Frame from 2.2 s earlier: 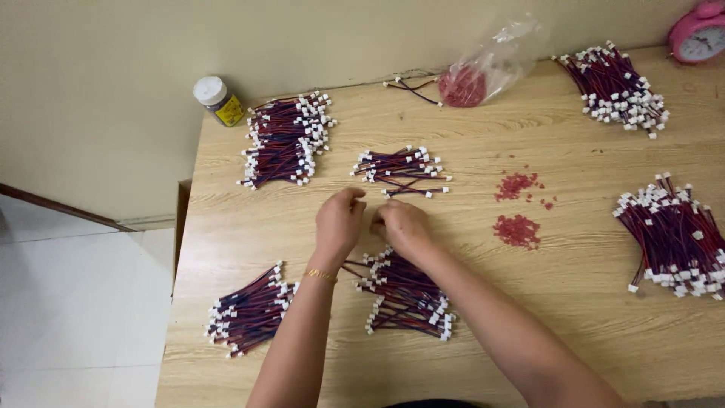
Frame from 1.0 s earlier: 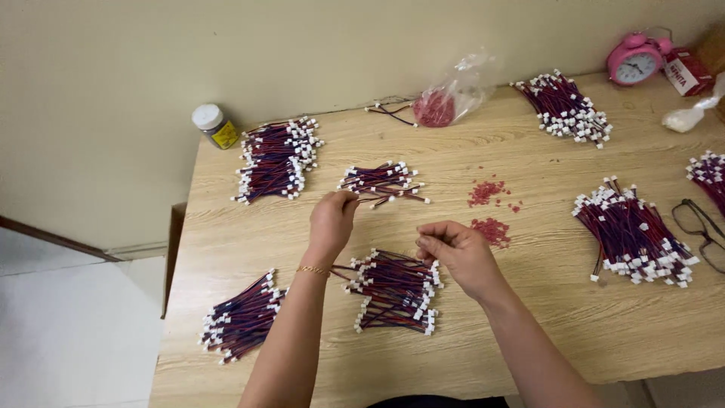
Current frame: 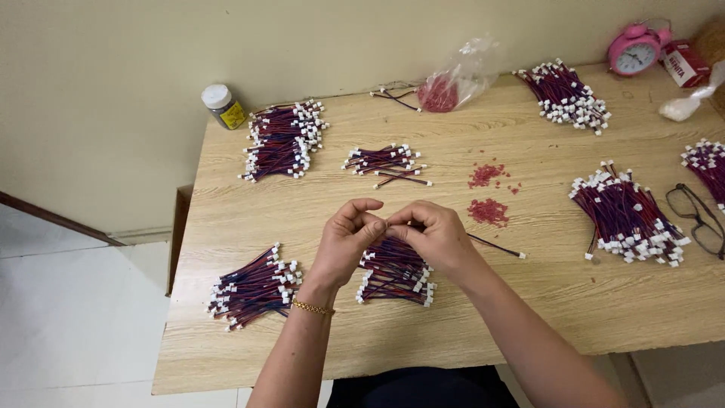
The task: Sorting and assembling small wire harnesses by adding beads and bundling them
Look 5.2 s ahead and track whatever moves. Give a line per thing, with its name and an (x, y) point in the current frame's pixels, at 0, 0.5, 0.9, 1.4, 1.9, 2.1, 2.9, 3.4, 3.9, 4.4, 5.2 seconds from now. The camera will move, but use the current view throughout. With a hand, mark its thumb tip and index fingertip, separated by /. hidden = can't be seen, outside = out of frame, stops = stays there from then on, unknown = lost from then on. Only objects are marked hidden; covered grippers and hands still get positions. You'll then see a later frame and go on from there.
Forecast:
red and blue wire with white connectors: (402, 224) (406, 234) (405, 246) hidden hidden hidden hidden hidden hidden hidden hidden
red and blue wire with white connectors: (491, 244) (491, 244) (491, 244) (491, 244) (490, 243) (480, 218) (412, 228) (406, 231) (403, 230) (401, 238) hidden
left hand: (383, 222)/(380, 206) (389, 231)/(386, 211) (386, 253)/(385, 235) (422, 232)/(421, 223) (461, 237)/(459, 232) (452, 224)/(450, 219) (392, 231)/(395, 224) (395, 232)/(390, 218) (394, 242)/(388, 222) (386, 250)/(380, 230) (361, 236)/(358, 232)
right hand: (386, 229)/(386, 220) (400, 239)/(393, 231) (393, 256)/(391, 249) (580, 283)/(592, 281) (596, 277)/(599, 283) (572, 263)/(573, 261) (419, 229)/(416, 227) (415, 234)/(406, 226) (407, 242)/(406, 238) (394, 257)/(392, 249) (484, 238)/(489, 230)

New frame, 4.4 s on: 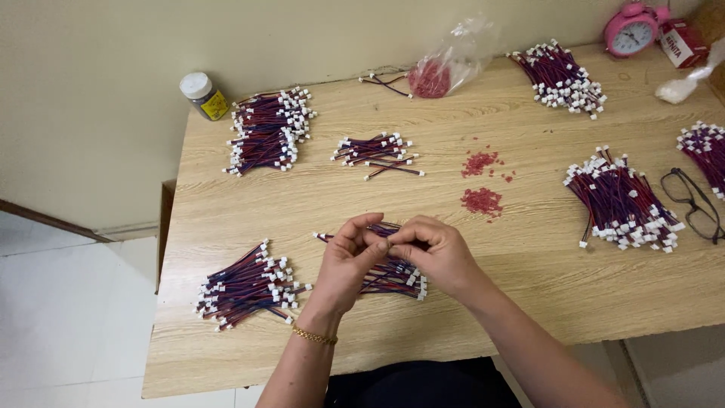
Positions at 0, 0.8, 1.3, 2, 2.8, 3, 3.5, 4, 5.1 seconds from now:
red and blue wire with white connectors: (394, 168) (394, 168) (394, 168) (390, 167) (409, 225) (415, 232) (400, 235) (394, 230) hidden
left hand: (379, 247)/(372, 226) (353, 232)/(349, 227) (368, 172)/(371, 166) (365, 182)/(366, 178) (393, 231)/(390, 210) (395, 236)/(392, 211) (388, 245)/(386, 217) (376, 253)/(378, 230) (372, 185)/(368, 182)
right hand: (387, 253)/(385, 246) (479, 230)/(483, 221) (488, 225)/(492, 222) (456, 217)/(455, 205) (400, 232)/(401, 232) (400, 236)/(395, 233) (399, 248)/(393, 244) (406, 246)/(401, 237) (456, 198)/(459, 197)

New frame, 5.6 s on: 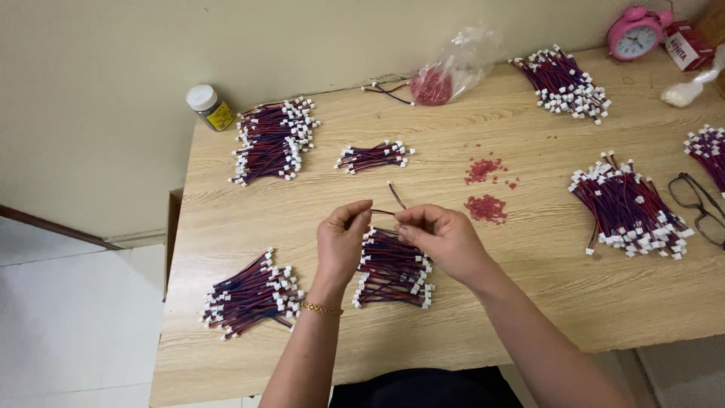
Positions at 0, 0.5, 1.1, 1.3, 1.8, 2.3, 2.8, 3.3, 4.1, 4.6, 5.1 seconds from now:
red and blue wire with white connectors: (387, 213) (394, 227) (395, 235) (396, 235) (394, 238) (390, 241) hidden hidden hidden hidden hidden
red and blue wire with white connectors: (401, 202) (401, 202) (401, 202) (401, 202) (401, 202) (401, 202) (406, 173) (406, 181) (371, 203) (400, 208) (405, 222)
left hand: (369, 213)/(371, 201) (378, 226)/(374, 215) (384, 234)/(381, 220) (382, 235)/(378, 218) (384, 238)/(382, 225) (382, 253)/(383, 241) (360, 245)/(358, 236) (417, 236)/(411, 225) (359, 241)/(352, 238) (369, 243)/(366, 239) (373, 238)/(373, 233)
right hand: (400, 233)/(397, 217) (390, 231)/(389, 226) (385, 236)/(386, 230) (390, 240)/(389, 231) (388, 240)/(388, 234) (387, 257)/(383, 246) (408, 204)/(418, 206) (411, 200)/(414, 210) (503, 238)/(502, 229) (487, 237)/(485, 228) (467, 230)/(474, 230)

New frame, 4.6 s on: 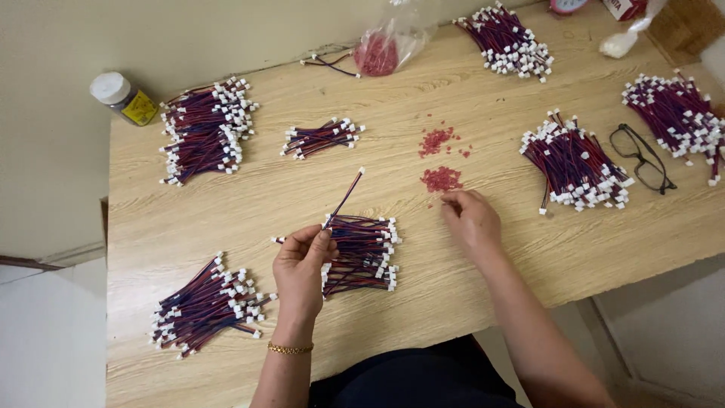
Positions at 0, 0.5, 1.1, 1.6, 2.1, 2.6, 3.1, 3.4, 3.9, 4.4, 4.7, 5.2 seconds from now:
red and blue wire with white connectors: (344, 199) (360, 209) (344, 225) (344, 228) (340, 227) (335, 224) (342, 227) hidden hidden hidden hidden hidden
red and blue wire with white connectors: hidden hidden hidden hidden hidden hidden hidden hidden hidden (331, 151) (323, 123) (360, 175)
left hand: (324, 234)/(321, 230) (329, 227)/(329, 222) (332, 226)/(335, 218) (342, 229)/(332, 215) (344, 232)/(334, 214) (339, 230)/(327, 205) (338, 246)/(332, 224) (311, 233)/(309, 226) (303, 150)/(294, 128) (307, 153)/(303, 148) (304, 149)/(301, 145) (325, 191)/(322, 183)
right hand: (446, 209)/(443, 201) (427, 205)/(434, 204) (361, 231)/(354, 219) (354, 231)/(353, 227) (348, 235)/(350, 226) (353, 238)/(345, 229) (343, 246)/(337, 236) (425, 200)/(427, 187) (425, 195)/(426, 188) (427, 191)/(431, 189) (437, 193)/(434, 184) (362, 194)/(357, 187)

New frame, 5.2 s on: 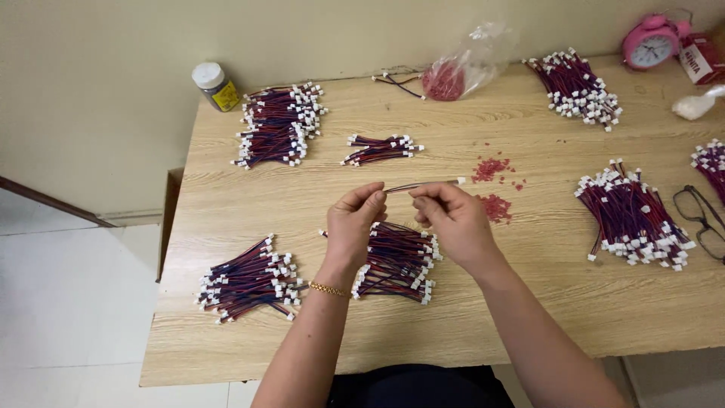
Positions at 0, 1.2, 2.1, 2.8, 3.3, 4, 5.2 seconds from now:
red and blue wire with white connectors: (417, 185) (405, 213) (408, 219) (393, 212) (393, 212) (393, 212) hidden
red and blue wire with white connectors: hidden hidden hidden hidden (358, 145) (401, 177) (417, 210)
left hand: (384, 192)/(380, 184) (393, 211)/(385, 185) (400, 221)/(394, 190) (344, 177)/(339, 166) (344, 165)/(337, 161) (385, 201)/(378, 196) (393, 209)/(394, 200)
right hand: (420, 200)/(416, 193) (394, 212)/(398, 205) (404, 226)/(400, 214) (465, 208)/(462, 197) (478, 215)/(474, 206) (460, 224)/(463, 216) (411, 215)/(409, 204)

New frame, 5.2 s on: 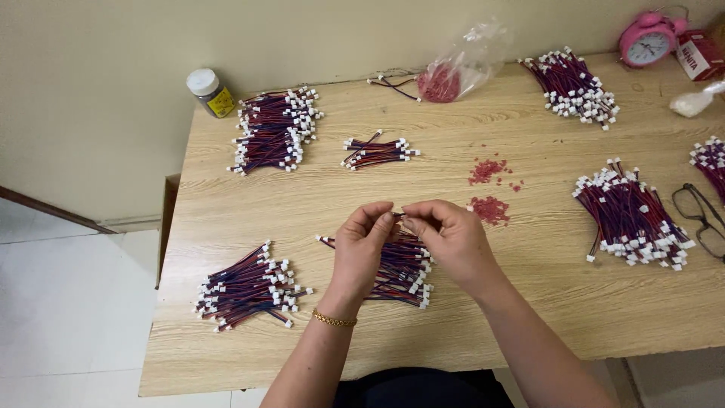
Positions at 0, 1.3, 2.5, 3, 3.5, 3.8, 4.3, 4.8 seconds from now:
red and blue wire with white connectors: (413, 214) (398, 220) (387, 219) (387, 219) (387, 219) hidden hidden hidden
red and blue wire with white connectors: (362, 146) (362, 146) (363, 146) (357, 153) (388, 194) (399, 213) (427, 209) (407, 221)
left hand: (389, 215)/(391, 205) (393, 224)/(386, 195) (346, 171)/(343, 167) (337, 169)/(334, 166) (357, 202)/(356, 194) (379, 215)/(382, 205) (391, 219)/(384, 203) (398, 223)/(392, 204)
right hand: (407, 220)/(405, 209) (403, 232)/(397, 222) (500, 232)/(504, 224) (475, 227)/(477, 226) (464, 208)/(463, 211) (404, 228)/(404, 213) (406, 217)/(400, 210) (402, 225)/(402, 221)

